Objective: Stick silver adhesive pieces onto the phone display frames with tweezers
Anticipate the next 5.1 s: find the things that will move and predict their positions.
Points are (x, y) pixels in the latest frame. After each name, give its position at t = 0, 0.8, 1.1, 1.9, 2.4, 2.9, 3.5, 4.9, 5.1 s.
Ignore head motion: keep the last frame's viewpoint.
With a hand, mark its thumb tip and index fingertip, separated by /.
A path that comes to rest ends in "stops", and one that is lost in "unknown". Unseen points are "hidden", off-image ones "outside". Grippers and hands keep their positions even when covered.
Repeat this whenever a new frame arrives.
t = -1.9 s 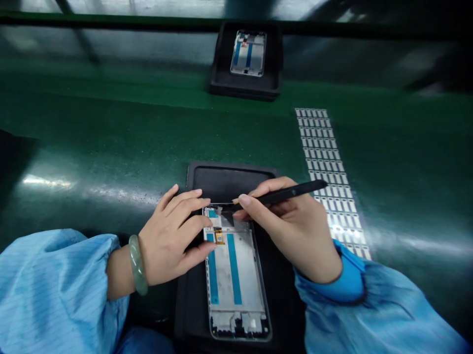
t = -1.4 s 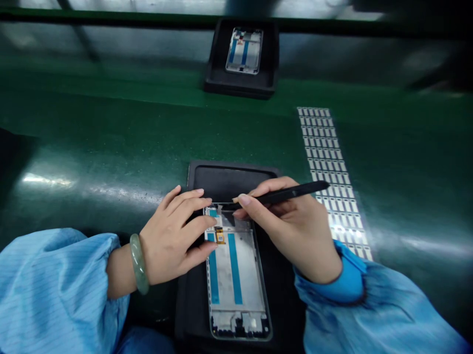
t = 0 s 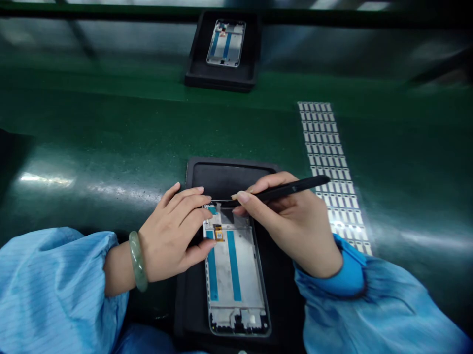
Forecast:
black tweezers: (276, 193) (275, 195) (280, 204) (272, 200) (275, 203) (269, 207) (273, 202) (261, 202) (252, 205)
left hand: (214, 238)/(215, 219) (211, 235)/(222, 215) (211, 235)/(222, 213) (210, 235)/(221, 213) (210, 235)/(221, 210) (211, 236)/(220, 210) stops
right hand: (236, 194)/(253, 192) (235, 197)/(248, 195) (237, 204)/(248, 197) (235, 202)/(241, 192) (236, 203)/(244, 194) (233, 205)/(239, 198) (234, 200)/(242, 195) (229, 199)/(230, 197) (227, 200)/(226, 201)

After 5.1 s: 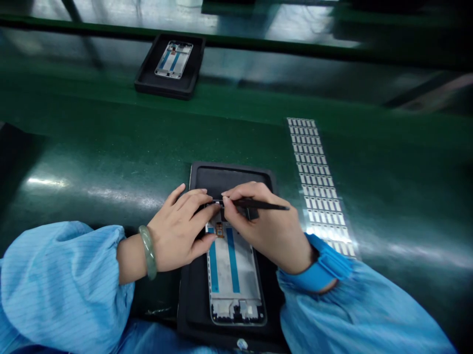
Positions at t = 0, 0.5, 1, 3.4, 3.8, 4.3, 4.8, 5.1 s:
black tweezers: (251, 204) (262, 195) (252, 199) hidden (424, 231) (415, 230) (420, 234) (422, 230)
black foam tray with phone display frame: (171, 66) (171, 66) (171, 66) (145, 50) (136, 55) (136, 57) (124, 96) (126, 126)
left hand: (213, 231)/(220, 207) (213, 229)/(220, 210) (210, 230)/(219, 210) (147, 94)/(143, 84) (145, 99)/(141, 89) (137, 96)/(135, 89) (135, 141)/(138, 136) (144, 171)/(149, 166)
right hand: (229, 199)/(229, 200) (230, 194)/(237, 192) (228, 199)/(230, 198) unknown

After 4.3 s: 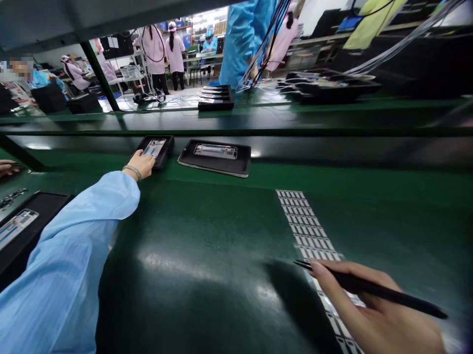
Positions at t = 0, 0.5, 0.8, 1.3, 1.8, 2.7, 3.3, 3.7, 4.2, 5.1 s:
black tweezers: (370, 288) (371, 291) (372, 287) (431, 289) outside outside (299, 254) (262, 236) (211, 233) (211, 237)
black foam tray with phone display frame: (154, 151) (145, 174) (144, 194) (165, 258) (192, 302) (188, 281) (188, 281) (189, 285) (191, 301) (188, 295)
small silver adhesive piece: hidden hidden hidden hidden hidden outside (253, 242) (223, 231) (181, 236) (180, 240)
left hand: (153, 170)/(152, 166) (148, 202)/(150, 198) (152, 226)/(157, 222) (173, 317)/(187, 310) outside outside (232, 231)/(241, 233) (174, 228)/(178, 210) (175, 246)/(177, 233) (176, 249)/(177, 251)
right hand: (314, 269)/(325, 264) (314, 271)/(325, 264) (316, 267)/(324, 266) (370, 264)/(383, 267) outside outside (283, 243)/(289, 245) (245, 228)/(251, 229) (193, 229)/(205, 231) (191, 235)/(201, 237)

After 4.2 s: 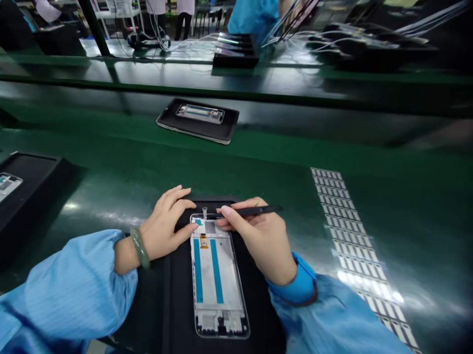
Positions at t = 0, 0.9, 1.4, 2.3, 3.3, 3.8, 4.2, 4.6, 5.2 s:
black tweezers: (244, 211) (244, 216) (245, 216) (246, 216) (250, 223) (245, 205) (239, 210) stops
left hand: (195, 222)/(196, 208) (197, 226)/(197, 227) (199, 228)/(198, 227) unknown
right hand: (222, 206)/(233, 207) (218, 212)/(229, 215) (218, 213)/(229, 215) (218, 212)/(229, 215) (221, 217)/(229, 214) (218, 204)/(227, 201) (216, 211)/(222, 207) (215, 211)/(220, 207) (214, 213)/(218, 208)

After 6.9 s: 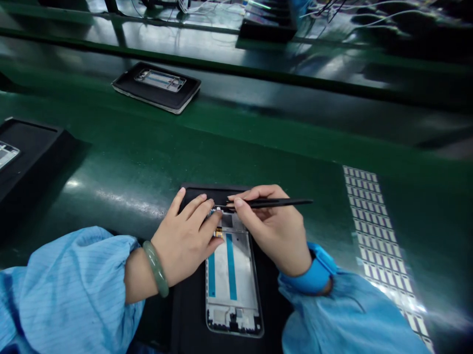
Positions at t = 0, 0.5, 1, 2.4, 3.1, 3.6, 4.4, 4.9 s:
black tweezers: (265, 203) (257, 206) (257, 201) (257, 203) (263, 201) (259, 199) (262, 197) (248, 201)
left hand: (223, 235)/(223, 213) (223, 234)/(222, 212) (222, 234)/(222, 211) (222, 234)/(221, 212) (219, 232)/(220, 212) (215, 224)/(216, 214) (215, 224)/(210, 221) (214, 224)/(211, 223)
right hand: (236, 200)/(243, 198) (229, 202)/(235, 200) (228, 200)/(235, 197) (229, 203)/(235, 200) (234, 199)/(241, 194) (233, 198)/(240, 196) (233, 197)/(242, 194) (228, 201)/(232, 197)

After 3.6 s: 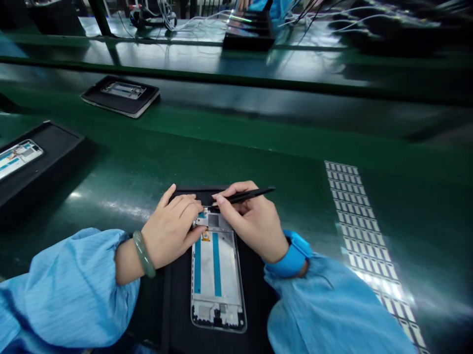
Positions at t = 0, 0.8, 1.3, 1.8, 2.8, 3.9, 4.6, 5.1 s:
black tweezers: (241, 197) (243, 194) (232, 199) (240, 197) (249, 189) (248, 188) (262, 179) (296, 174)
black foam tray with phone display frame: (217, 268) (217, 268) (217, 268) (217, 268) (217, 268) (217, 268) (217, 268) (212, 258)
left hand: (204, 223)/(205, 214) (204, 224)/(200, 221) (204, 224)/(200, 223) (203, 224)/(200, 223) (204, 203)/(202, 206) (201, 212)/(200, 204) (226, 226)/(221, 220) (276, 278)/(253, 248)
right hand: (218, 198)/(224, 195) (219, 196)/(226, 193) (214, 200)/(217, 196) (217, 198)/(222, 196) (224, 189)/(233, 187) (223, 187)/(232, 186) (243, 172)/(247, 174) (285, 160)/(286, 167)

